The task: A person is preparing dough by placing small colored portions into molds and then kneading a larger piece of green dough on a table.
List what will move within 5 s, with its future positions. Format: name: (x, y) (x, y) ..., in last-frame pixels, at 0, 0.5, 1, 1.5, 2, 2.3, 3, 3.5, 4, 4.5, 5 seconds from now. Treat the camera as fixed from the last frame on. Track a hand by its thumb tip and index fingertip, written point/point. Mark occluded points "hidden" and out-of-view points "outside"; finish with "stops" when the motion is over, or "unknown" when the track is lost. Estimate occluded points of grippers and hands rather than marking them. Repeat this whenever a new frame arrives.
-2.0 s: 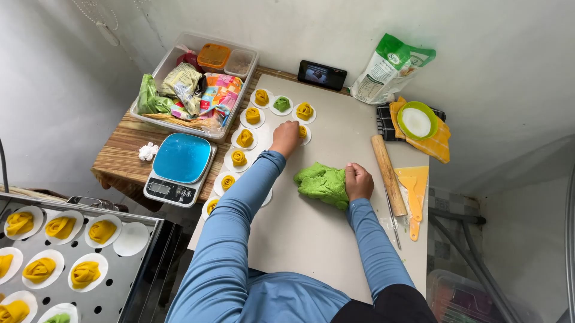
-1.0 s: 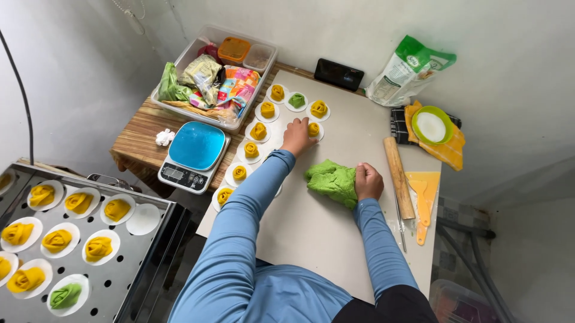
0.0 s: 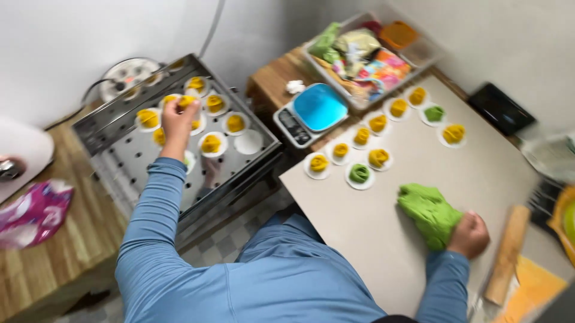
yellow dough rose on paper liner: (187, 101) (118, 131) (121, 140) stops
yellow dough rose on paper liner: (341, 150) (341, 150) (341, 150) (341, 150) (341, 150) (341, 155) (320, 144) (167, 166) (130, 156) (134, 159) (134, 159)
left hand: (196, 102)/(185, 99) (128, 133)/(112, 132) (213, 104)/(202, 88) (325, 183)/(321, 158) (336, 175)/(327, 151) (349, 167)/(343, 148) (324, 157)/(320, 142) (170, 173)/(159, 168) (135, 159)/(119, 156) (272, 136)/(266, 116) (364, 155)/(363, 135)
right hand: (472, 215)/(471, 213) (471, 211)/(459, 225) (472, 218)/(462, 231) (473, 220)/(461, 229) (473, 222)/(463, 235) (475, 223)/(463, 235) (473, 220)/(462, 229) (471, 222)/(463, 227) (471, 221)/(460, 232) (474, 223)/(470, 213) (369, 219)/(374, 210)

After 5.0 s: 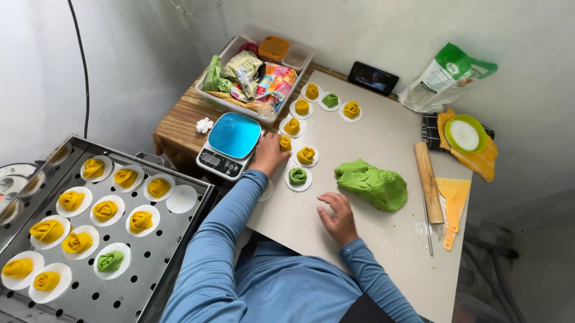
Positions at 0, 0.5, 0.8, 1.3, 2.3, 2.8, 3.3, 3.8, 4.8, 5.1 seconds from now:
yellow dough rose on paper liner: (285, 143) (272, 162) (139, 240) (74, 301) stops
yellow dough rose on paper liner: (306, 155) (306, 155) (306, 155) (306, 155) (306, 155) (306, 155) (306, 155) (307, 151) (324, 120) (324, 120)
left hand: (289, 155)/(280, 139) (277, 173)/(265, 160) (150, 248)/(129, 243) (82, 304)/(64, 311) (263, 199)/(248, 180) (263, 195)/(249, 174) stops
right hand: (319, 207)/(319, 198) (304, 197)/(305, 185) (238, 240)/(230, 233) (228, 255)/(220, 249) (314, 173)/(318, 162) (307, 177)/(306, 172) (301, 176)/(307, 166) (298, 171)/(308, 160) (301, 170)/(304, 161) (295, 187)/(302, 163)

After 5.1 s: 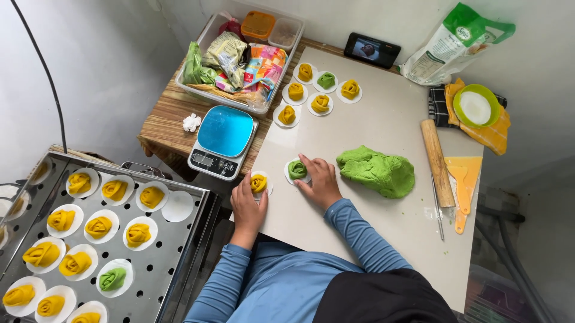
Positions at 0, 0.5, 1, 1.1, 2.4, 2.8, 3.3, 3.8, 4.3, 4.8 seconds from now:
yellow dough rose on paper liner: (258, 183) (290, 165) (348, 115) (349, 114) (315, 142) stops
yellow dough rose on paper liner: (287, 115) (287, 115) (287, 115) (287, 115) (287, 115) (287, 115) (289, 115) (290, 117) (279, 144) (152, 255)
green dough rose on paper liner: (297, 170) (314, 199) stops
left hand: (265, 192)/(249, 173) (293, 176)/(286, 150) (348, 125)/(346, 102) (346, 124)/(345, 100) (325, 155)/(313, 135) (304, 122)/(283, 112) (299, 122)/(285, 109) (302, 127)/(285, 109) (287, 151)/(273, 140) (165, 257)/(144, 252)
right hand: (295, 182)/(300, 156) (315, 213)/(320, 190) (316, 212)/(321, 191) (316, 210)/(321, 189) (319, 214)/(322, 192) (321, 212)/(322, 191) (320, 211)/(322, 190) (321, 211)/(323, 191) (318, 216)/(323, 194) (318, 219)/(320, 197)

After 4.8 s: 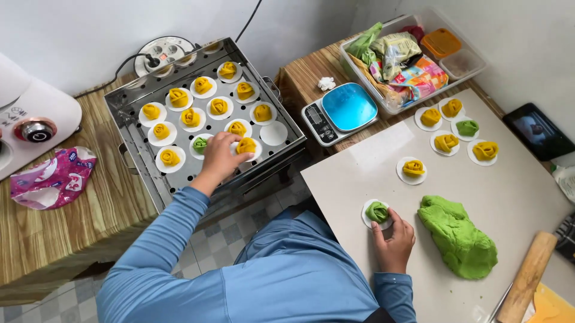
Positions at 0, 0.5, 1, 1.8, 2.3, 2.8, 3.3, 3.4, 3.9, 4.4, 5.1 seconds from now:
yellow dough rose on paper liner: (245, 146) (251, 151) (251, 151) (256, 153) (252, 156) stops
yellow dough rose on paper liner: (430, 117) (430, 117) (430, 117) (430, 117) (430, 117) (435, 118) (421, 131) (404, 139) (198, 169) (184, 187) (180, 188)
left hand: (252, 155)/(242, 141) (269, 147)/(254, 133) (290, 120)/(279, 110) (258, 161)/(252, 149) (341, 142)/(342, 122) (444, 129)/(440, 105) (428, 143)/(426, 122) (414, 149)/(407, 130) (209, 176)/(196, 167) (192, 197)/(178, 189) (296, 166)/(298, 151)

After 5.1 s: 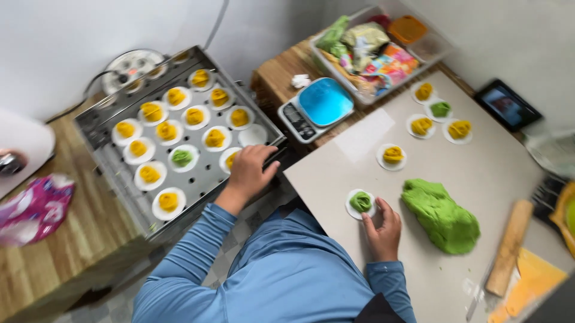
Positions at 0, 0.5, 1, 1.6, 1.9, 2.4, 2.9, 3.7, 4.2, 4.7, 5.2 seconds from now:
green dough rose on paper liner: (361, 202) (364, 200) (361, 201) (358, 204) (354, 206) (276, 169) (202, 176) hidden hidden (206, 175) (206, 175)
empty white paper liner: (252, 135) (252, 135) (252, 135) (252, 135) (252, 135) (252, 135) (252, 135) (252, 135) (274, 141) (305, 149) (426, 240)
left hand: (277, 165)/(277, 150) (363, 213)/(368, 192) (360, 211)/(364, 193) (352, 207)/(364, 198) (351, 213)/(361, 201) (280, 177)/(284, 163) (209, 187)/(204, 172) (238, 156)/(235, 137) (258, 145)/(262, 134) (309, 150)/(317, 137) (385, 213)/(397, 194)
right hand: (364, 216)/(379, 200) (372, 214)/(384, 196) (370, 212)/(384, 196) (371, 213)/(385, 197) (370, 214)/(385, 197) (368, 216)/(383, 198) (366, 215)/(380, 198) (364, 213)/(377, 197) (365, 213)/(380, 196) (369, 212)/(380, 198) (423, 243)/(426, 246)

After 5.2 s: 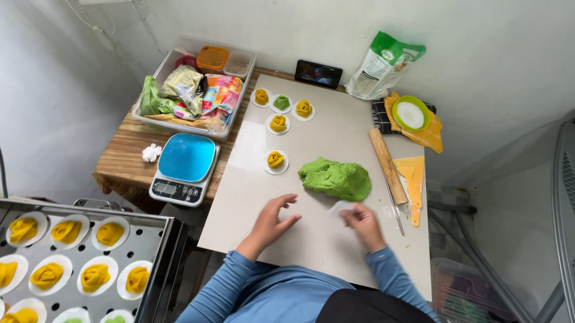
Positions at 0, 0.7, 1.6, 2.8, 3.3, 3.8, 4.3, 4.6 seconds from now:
empty white paper liner: (341, 209) (408, 112) stops
large lump of green dough: (335, 179) (335, 179) (335, 179) (335, 179) (325, 192) (327, 214) (324, 194) (323, 173)
left hand: (299, 217)/(296, 196) (284, 205)/(280, 193) (279, 156)/(256, 137) (285, 153)/(276, 140) (321, 187)/(320, 165) (330, 236)/(324, 192) (325, 210)/(321, 180) (325, 185)/(318, 162)
right hand: (340, 213)/(344, 213) (407, 123)/(412, 112) (336, 236)/(337, 220) (355, 186)/(352, 177) (325, 199)/(338, 194) (332, 213)/(337, 194) (328, 189)/(332, 177) (333, 156)/(337, 163)

